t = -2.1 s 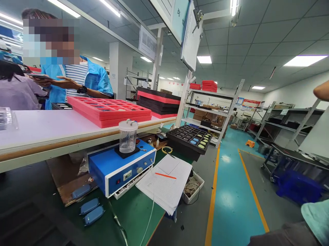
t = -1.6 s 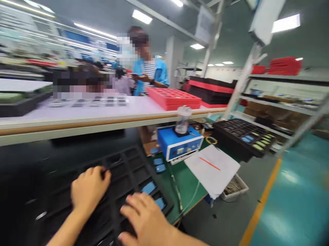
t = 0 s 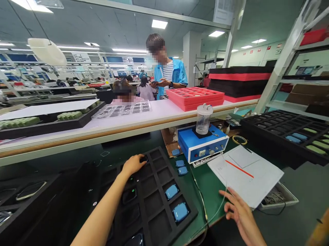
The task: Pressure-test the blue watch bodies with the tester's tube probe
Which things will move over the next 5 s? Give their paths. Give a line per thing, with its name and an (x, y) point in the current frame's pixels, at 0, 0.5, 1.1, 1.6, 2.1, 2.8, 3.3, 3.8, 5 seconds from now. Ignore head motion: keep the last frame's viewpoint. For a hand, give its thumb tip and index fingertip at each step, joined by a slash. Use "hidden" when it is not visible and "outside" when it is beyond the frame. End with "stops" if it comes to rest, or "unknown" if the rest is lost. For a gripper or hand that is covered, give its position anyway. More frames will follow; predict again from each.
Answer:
blue watch body: (143, 159) (151, 153) (155, 170) (151, 173) (153, 181) (147, 174) (155, 173) (158, 173) (158, 173)
clear tube probe: (220, 208) (220, 200) (198, 171) (199, 171) (201, 171) (193, 173) (192, 176) (189, 176) (188, 176)
left hand: (145, 161)/(145, 157) (154, 157)/(151, 151) (153, 169)/(156, 161) (156, 170)/(156, 168) (151, 186)/(154, 178) (147, 169)/(152, 169) (155, 173)/(158, 164) (158, 176)/(161, 167) (159, 177)/(162, 167)
right hand: (229, 194)/(228, 187) (209, 214)/(205, 226) (165, 169)/(165, 171) (169, 165)/(169, 167) (168, 165)/(167, 168) (164, 174)/(164, 177) (169, 174)/(168, 175) stops

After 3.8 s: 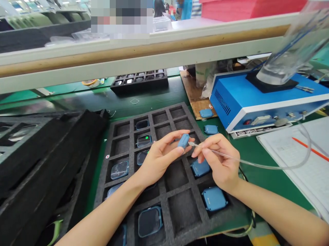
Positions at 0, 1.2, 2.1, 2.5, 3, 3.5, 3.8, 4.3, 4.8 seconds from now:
blue watch body: (184, 141) (184, 142) (184, 143) (184, 143) (185, 143) (185, 144) (185, 145) (171, 134) (200, 97)
clear tube probe: (257, 165) (256, 166) (257, 162) (255, 162) (255, 162) (255, 161) (255, 161) (259, 170) (250, 162)
left hand: (185, 148)/(189, 133) (185, 150)/(190, 133) (186, 150)/(188, 135) (184, 150)/(187, 135) (186, 149)/(188, 135) (188, 149)/(188, 135) (188, 150)/(189, 135) (170, 131)/(177, 128) (199, 98)/(196, 96)
right hand: (204, 148)/(203, 150) (205, 151)/(205, 152) (202, 149)/(203, 151) (202, 150)/(204, 151) (200, 148)/(202, 150) (200, 147)/(202, 150) (200, 147)/(202, 150) (203, 172)/(202, 175) (199, 168)/(199, 168)

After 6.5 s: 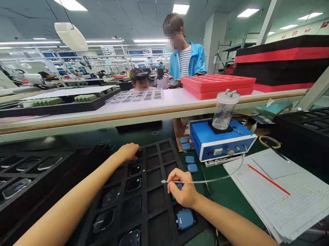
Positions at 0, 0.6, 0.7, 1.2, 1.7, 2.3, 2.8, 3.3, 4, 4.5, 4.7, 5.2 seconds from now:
blue watch body: (138, 152) (155, 161) (156, 158) (163, 165) (161, 169) (150, 163) (160, 164) (164, 170) stops
left hand: (134, 158)/(140, 153) (154, 166)/(157, 160) (155, 164)/(157, 159) (162, 165)/(167, 157) (165, 171)/(168, 165) (156, 163)/(157, 162) (160, 164)/(165, 156) (166, 178)/(169, 164) stops
right hand: (170, 184)/(170, 186) (170, 184)/(170, 186) (170, 184)/(170, 186) (172, 178)/(172, 181) (173, 173)/(173, 175) stops

